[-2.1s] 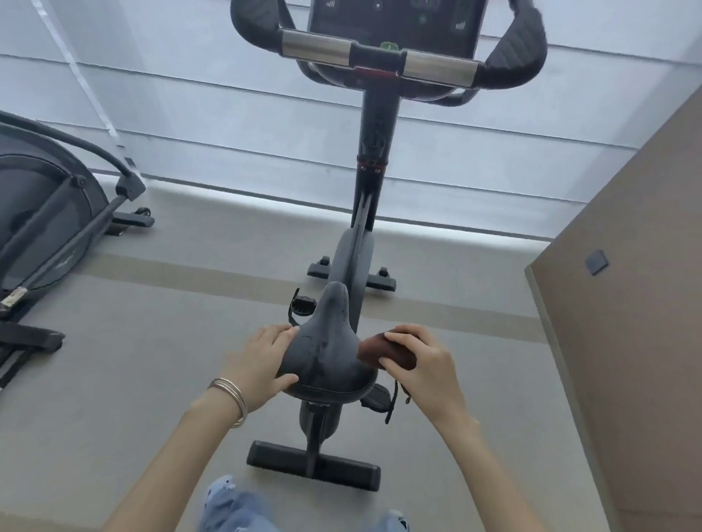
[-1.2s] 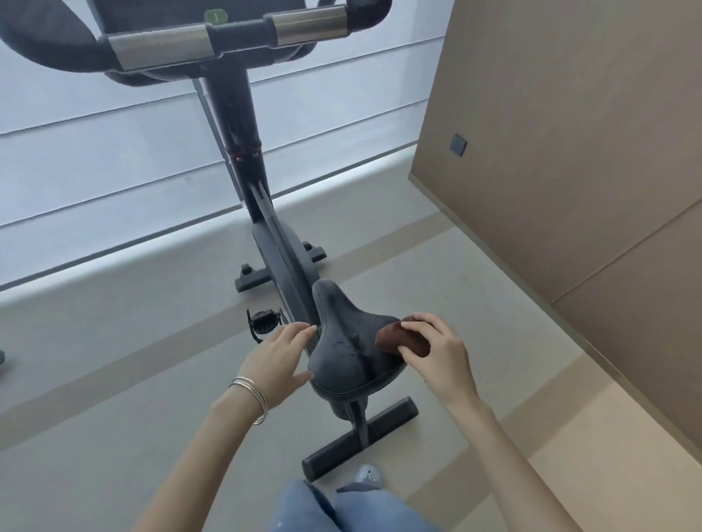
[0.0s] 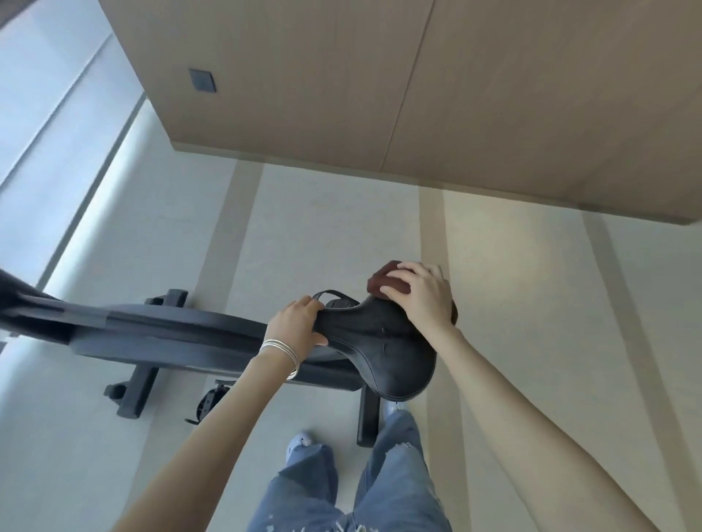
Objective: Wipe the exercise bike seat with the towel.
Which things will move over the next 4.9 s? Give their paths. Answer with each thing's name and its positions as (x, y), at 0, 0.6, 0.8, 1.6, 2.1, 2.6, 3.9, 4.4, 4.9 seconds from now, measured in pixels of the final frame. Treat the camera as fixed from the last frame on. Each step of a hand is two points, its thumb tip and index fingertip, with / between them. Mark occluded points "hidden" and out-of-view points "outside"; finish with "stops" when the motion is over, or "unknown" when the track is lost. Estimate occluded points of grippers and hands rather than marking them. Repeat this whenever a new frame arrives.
brown towel: (393, 282) (387, 275) (388, 275) (301, 322) (351, 334) (391, 337) (366, 334) (383, 330) (409, 337)
left hand: (325, 337)/(321, 306) (323, 335)/(321, 306) (323, 334)/(320, 306) (245, 368)/(234, 328) (290, 363)/(284, 304) (324, 369)/(343, 301) (335, 344)/(332, 292) (337, 342)/(333, 299) (335, 344)/(332, 300)
right hand: (383, 286)/(386, 275) (377, 273)/(383, 265) (381, 279)/(384, 268) (294, 342)/(287, 330) (341, 351)/(338, 338) (385, 350)/(385, 338) (361, 352)/(360, 337) (377, 348)/(377, 332) (410, 351)/(409, 337)

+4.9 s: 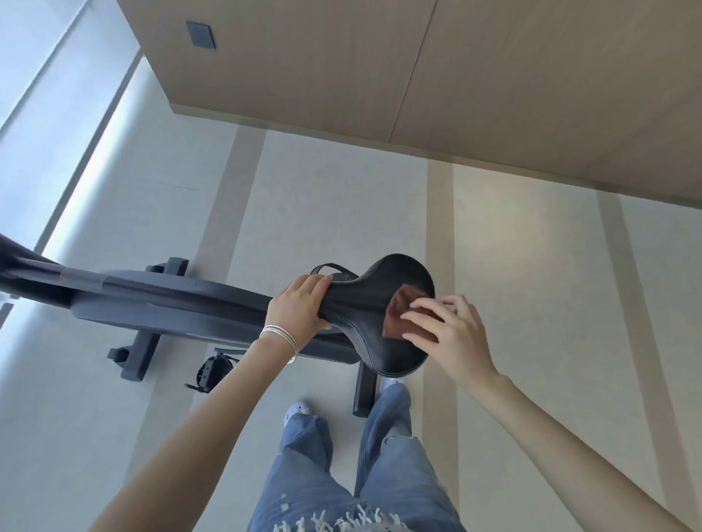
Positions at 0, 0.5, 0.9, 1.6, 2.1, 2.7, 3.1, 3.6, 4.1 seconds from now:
brown towel: (408, 314) (406, 289) (393, 250) (345, 324) (361, 313) (375, 328) (368, 324) (383, 338) (342, 278)
left hand: (331, 319)/(329, 273) (330, 320)/(330, 276) (332, 318)/(329, 274) (253, 335)/(246, 289) (274, 339)/(271, 291) (303, 304)/(313, 275) (297, 300)/(313, 275) (322, 319)/(314, 280) (323, 307)/(299, 262)
right hand: (407, 328)/(408, 315) (399, 304)/(401, 291) (383, 255)/(385, 240) (327, 336)/(322, 332) (358, 327)/(354, 313) (351, 344)/(341, 342) (343, 347)/(333, 345) (379, 353)/(376, 339) (330, 277)/(331, 265)

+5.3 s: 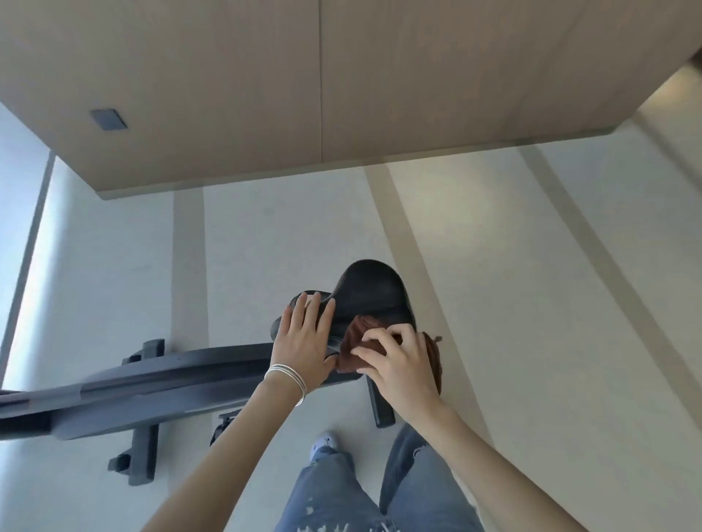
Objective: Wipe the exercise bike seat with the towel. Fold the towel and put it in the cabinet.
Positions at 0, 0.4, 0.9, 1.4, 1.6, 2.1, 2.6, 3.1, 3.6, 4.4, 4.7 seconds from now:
brown towel: (373, 343) (478, 383) (696, 497) outside outside outside outside outside outside outside outside
left hand: (342, 347)/(329, 293) (401, 392)/(426, 344) (579, 436)/(608, 399) outside outside outside outside outside outside outside outside
right hand: (360, 369)/(358, 351) (462, 405)/(470, 385) (680, 505)/(698, 494) outside outside outside outside outside outside outside outside

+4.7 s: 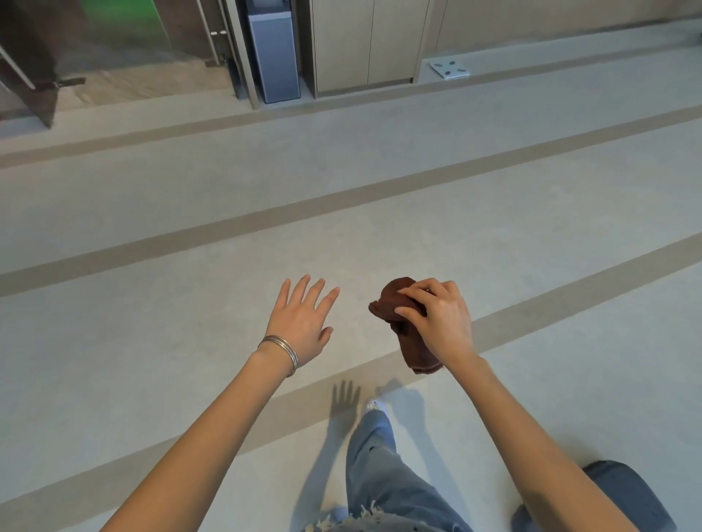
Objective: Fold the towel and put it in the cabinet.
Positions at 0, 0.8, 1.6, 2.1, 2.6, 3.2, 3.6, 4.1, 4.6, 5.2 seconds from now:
brown towel: (405, 321) (411, 199) (381, 112) (396, 56) (398, 44) (391, 9) outside outside outside outside
left hand: (332, 322)/(336, 282) (360, 203)/(356, 175) (349, 116)/(349, 95) (368, 60)/(368, 41) (371, 44)/(371, 29) (371, 10)/outside (379, 1)/outside outside outside outside
right hand: (400, 304)/(402, 293) (406, 189)/(408, 185) (380, 109)/(380, 101) (393, 54)/(395, 47) (395, 40)/(397, 35) (391, 4)/outside outside outside outside outside

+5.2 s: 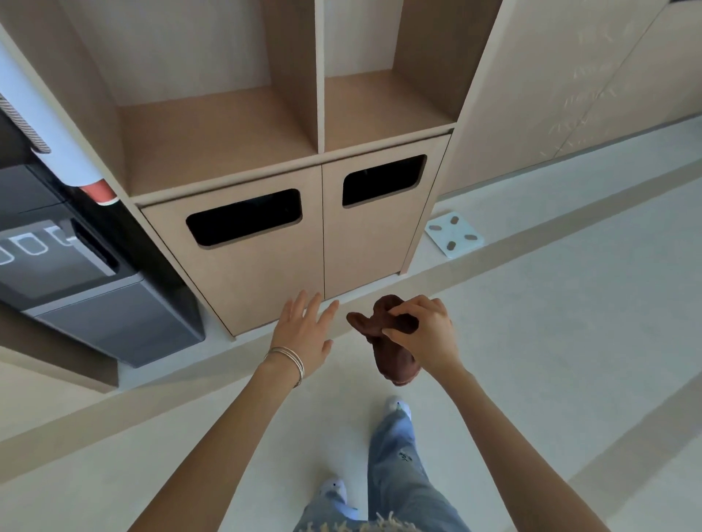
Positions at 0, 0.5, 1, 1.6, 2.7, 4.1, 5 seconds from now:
brown towel: (388, 338) (417, 235) (421, 191) (406, 129) (407, 132) (394, 120) (407, 115)
left hand: (330, 334)/(333, 295) (375, 238)/(373, 209) (388, 195)/(385, 171) (377, 146)/(374, 126) (389, 122)/(379, 113) (381, 125)/(378, 119) (399, 138)/(404, 130)
right hand: (385, 328)/(389, 313) (412, 229)/(414, 217) (415, 183)/(416, 174) (402, 121)/(403, 113) (400, 111)/(390, 110) (416, 116)/(406, 121) (428, 134)/(422, 129)

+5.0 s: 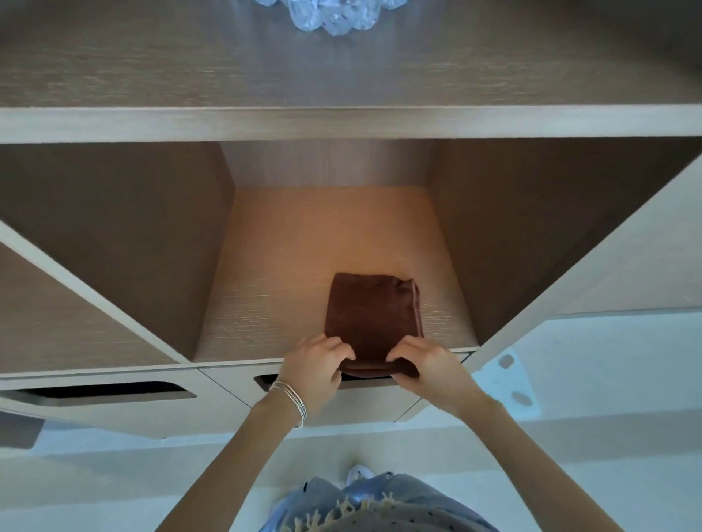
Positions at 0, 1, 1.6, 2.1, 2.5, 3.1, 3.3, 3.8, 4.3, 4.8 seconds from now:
brown towel: (373, 322) (376, 298) (382, 296) (380, 296) (384, 304) (402, 280) (404, 280) (403, 227) (397, 196) (398, 198)
left hand: (338, 367)/(355, 354) (356, 330)/(357, 299) (348, 340)/(360, 318) (350, 313)/(359, 296) (352, 335)/(361, 306) (376, 316)/(388, 284) (381, 327)/(384, 294) (382, 262)/(379, 238) (386, 231)/(376, 210) (373, 251)/(367, 214)
right hand: (398, 374)/(390, 361) (391, 335)/(389, 313) (422, 322)/(402, 305) (410, 326)/(395, 294) (431, 334)/(406, 306) (434, 312)/(423, 299) (427, 328)/(423, 309) (429, 261)/(416, 233) (408, 227)/(407, 204) (406, 244)/(410, 210)

